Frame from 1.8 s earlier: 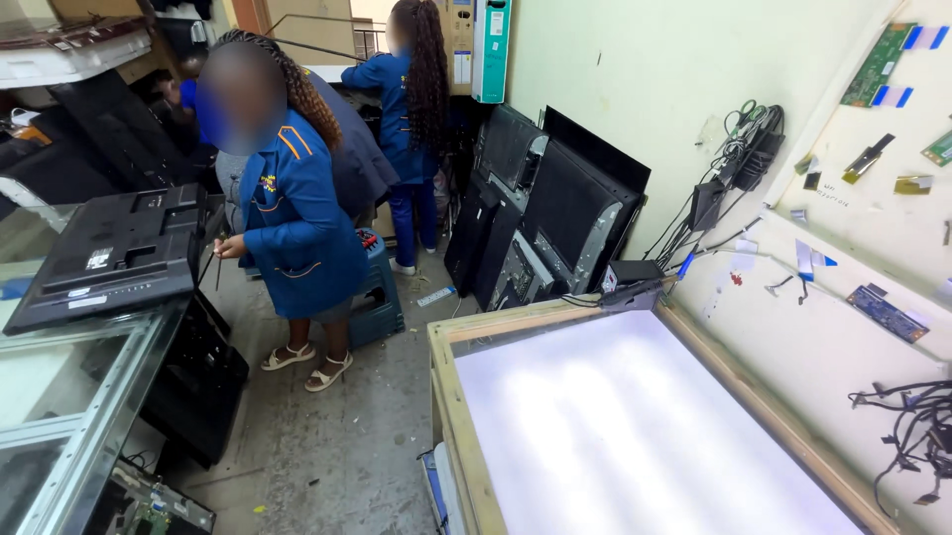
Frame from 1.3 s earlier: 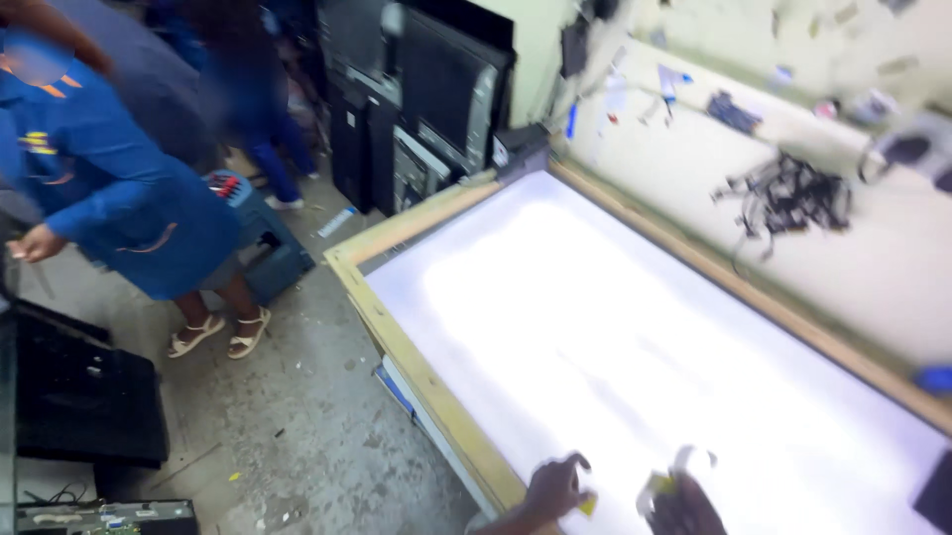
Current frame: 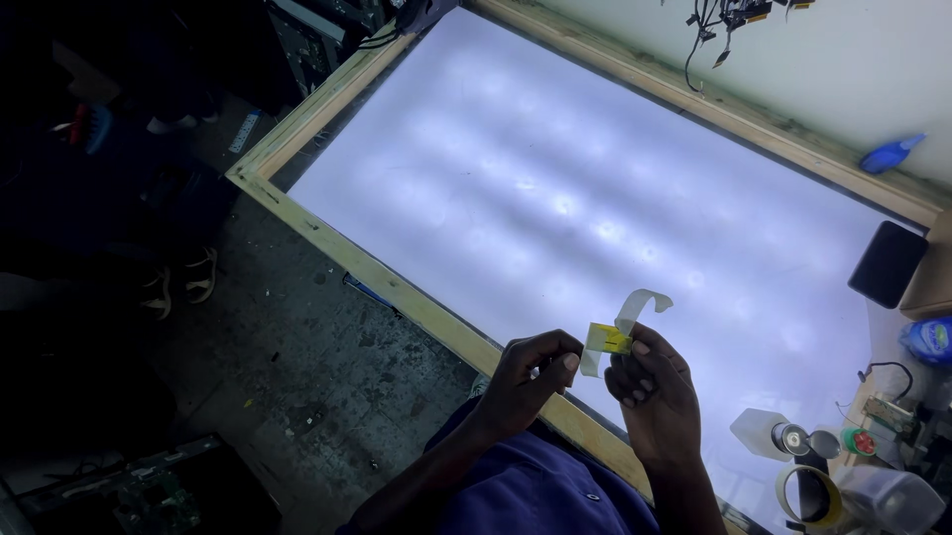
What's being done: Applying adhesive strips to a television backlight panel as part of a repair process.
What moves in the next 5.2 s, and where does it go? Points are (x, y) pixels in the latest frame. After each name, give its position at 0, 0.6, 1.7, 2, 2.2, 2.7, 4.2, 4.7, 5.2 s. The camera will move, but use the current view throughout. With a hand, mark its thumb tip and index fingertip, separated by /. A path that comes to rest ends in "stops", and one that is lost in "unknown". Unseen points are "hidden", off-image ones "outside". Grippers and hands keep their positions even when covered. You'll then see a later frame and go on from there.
small yellow flex chip: hidden (563, 362) (566, 352) (566, 353) (565, 351) (564, 349) (530, 257) (535, 267) (543, 280)
yellow flex chip with white tab: (607, 339) (592, 343) (650, 377) (660, 402) (661, 400) (653, 390) (643, 392) (605, 399) hidden
curled white adhesive tape strip: (640, 302) (620, 307) (672, 360) (681, 385) (684, 384) (673, 373) (664, 375) (624, 383) (478, 363)
left hand: (575, 356)/(586, 370) (583, 363)/(578, 349) (562, 361)/(564, 333) (565, 366)/(565, 340) (561, 363)/(563, 342) (566, 364)/(563, 336) (540, 272)/(519, 249) (546, 278)/(525, 257) (551, 296)/(529, 274)
right hand: (635, 348)/(621, 334) (613, 351)/(596, 333) (670, 375)/(662, 372) (677, 403)/(671, 399) (678, 401)/(672, 396) (670, 391)/(664, 387) (662, 390)/(656, 388) (628, 390)/(628, 385) (485, 349)/(487, 346)

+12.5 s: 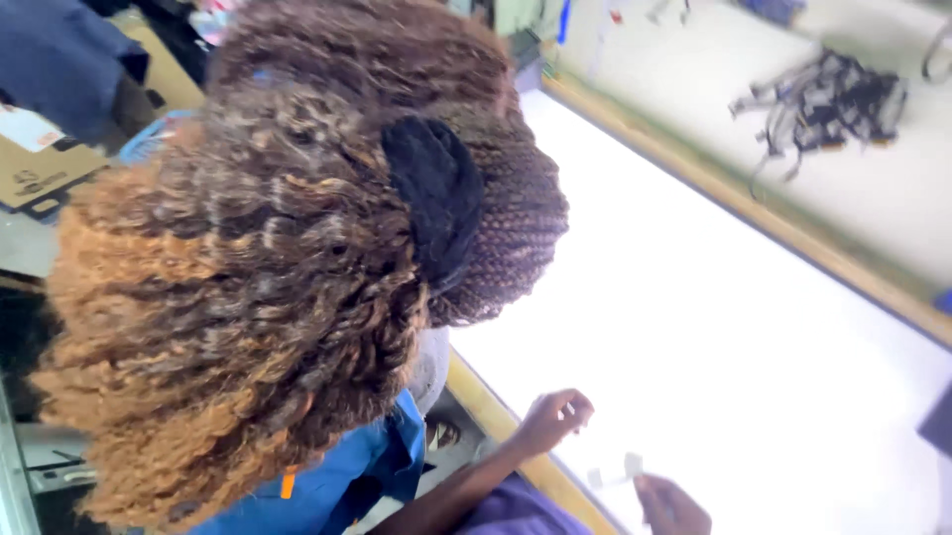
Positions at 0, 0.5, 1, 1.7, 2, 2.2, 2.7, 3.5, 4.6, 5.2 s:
yellow flex chip with white tab: (616, 480) (664, 444) (674, 442) (670, 444) (673, 446) (672, 446) (666, 441) (668, 453) (676, 450) (680, 453)
curled white adhesive tape strip: (634, 464) (682, 429) (680, 425) (683, 425) (684, 425) (684, 426) (692, 431) (674, 471) (683, 464) (687, 465)
left hand: (594, 409)/(595, 413) (680, 453)/(674, 429) (674, 443)/(668, 441) (667, 436)/(664, 442) (668, 439)/(666, 445) (669, 439)/(665, 446) (659, 434)/(655, 440) (671, 444)/(665, 449) (683, 449)/(685, 445) (686, 445)/(682, 449)
right hand: (643, 475)/(642, 474) (690, 447)/(687, 439) (688, 446)/(686, 442) (694, 441)/(691, 450) (698, 440)/(695, 460) (700, 441)/(696, 461) (703, 459)/(712, 431) (665, 478)/(669, 477) (682, 462)/(677, 457) (683, 465)/(680, 460)

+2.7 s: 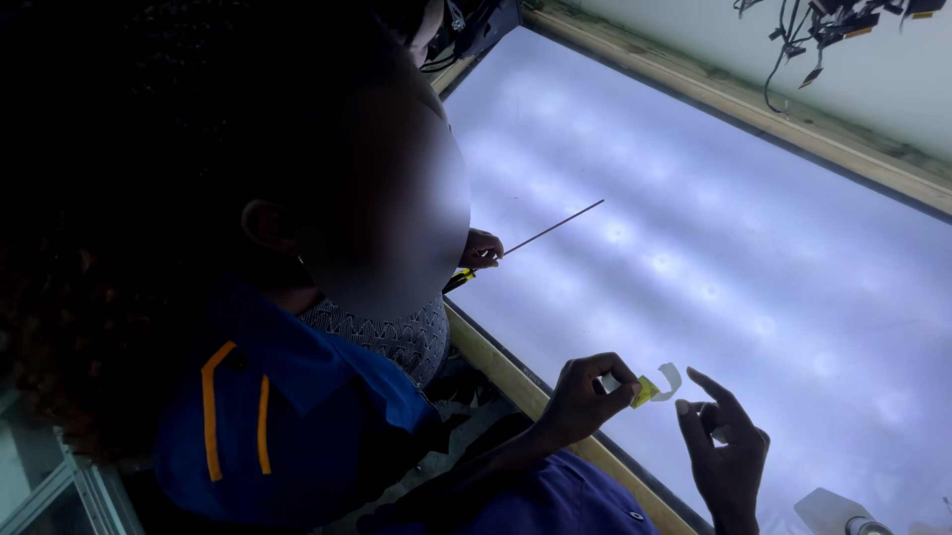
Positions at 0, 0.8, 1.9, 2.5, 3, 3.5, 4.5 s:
yellow flex chip with white tab: (644, 391) (653, 401) (662, 396) (666, 399) (651, 396) (661, 408) (632, 384)
curled white adhesive tape strip: (671, 377) (664, 416) (675, 408) (678, 408) (668, 410) (679, 418) (678, 418)
left hand: (636, 384)/(633, 390) (650, 392)/(645, 399) (664, 397)/(665, 392) (665, 392)/(662, 397) (646, 386)/(641, 389) (656, 401)/(650, 402) (625, 375)/(621, 382)
right hand: (685, 404)/(693, 374) (656, 425)/(660, 423) (672, 407)/(669, 402) (673, 409)/(672, 404) (660, 410)/(659, 410) (671, 418)/(672, 415) (673, 421)/(675, 417)

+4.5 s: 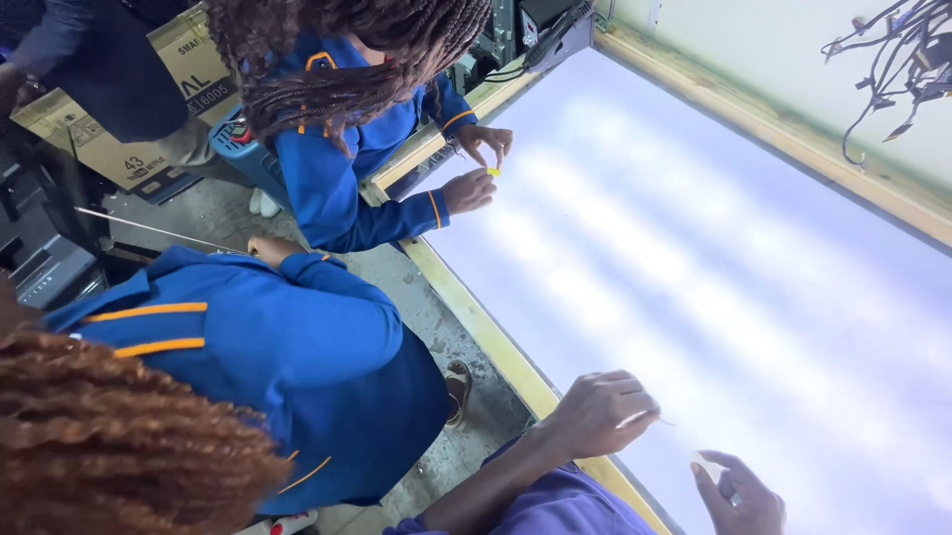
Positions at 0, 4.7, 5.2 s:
curled white adhesive tape strip: (702, 464) outside hidden
right hand: (697, 466)/(699, 463) outside outside

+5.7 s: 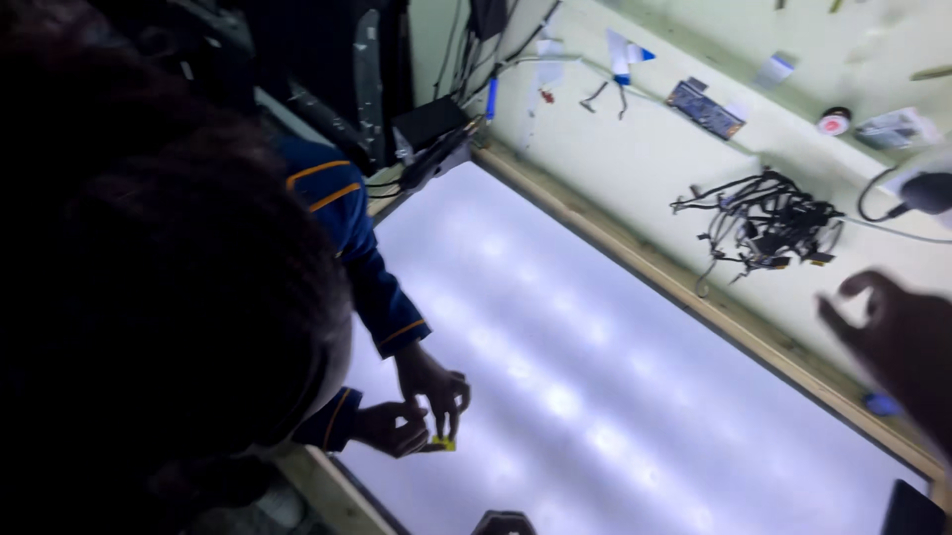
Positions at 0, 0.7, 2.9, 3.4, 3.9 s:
left hand: (536, 528)/(535, 534) outside unknown
right hand: (817, 320)/(845, 322) outside unknown

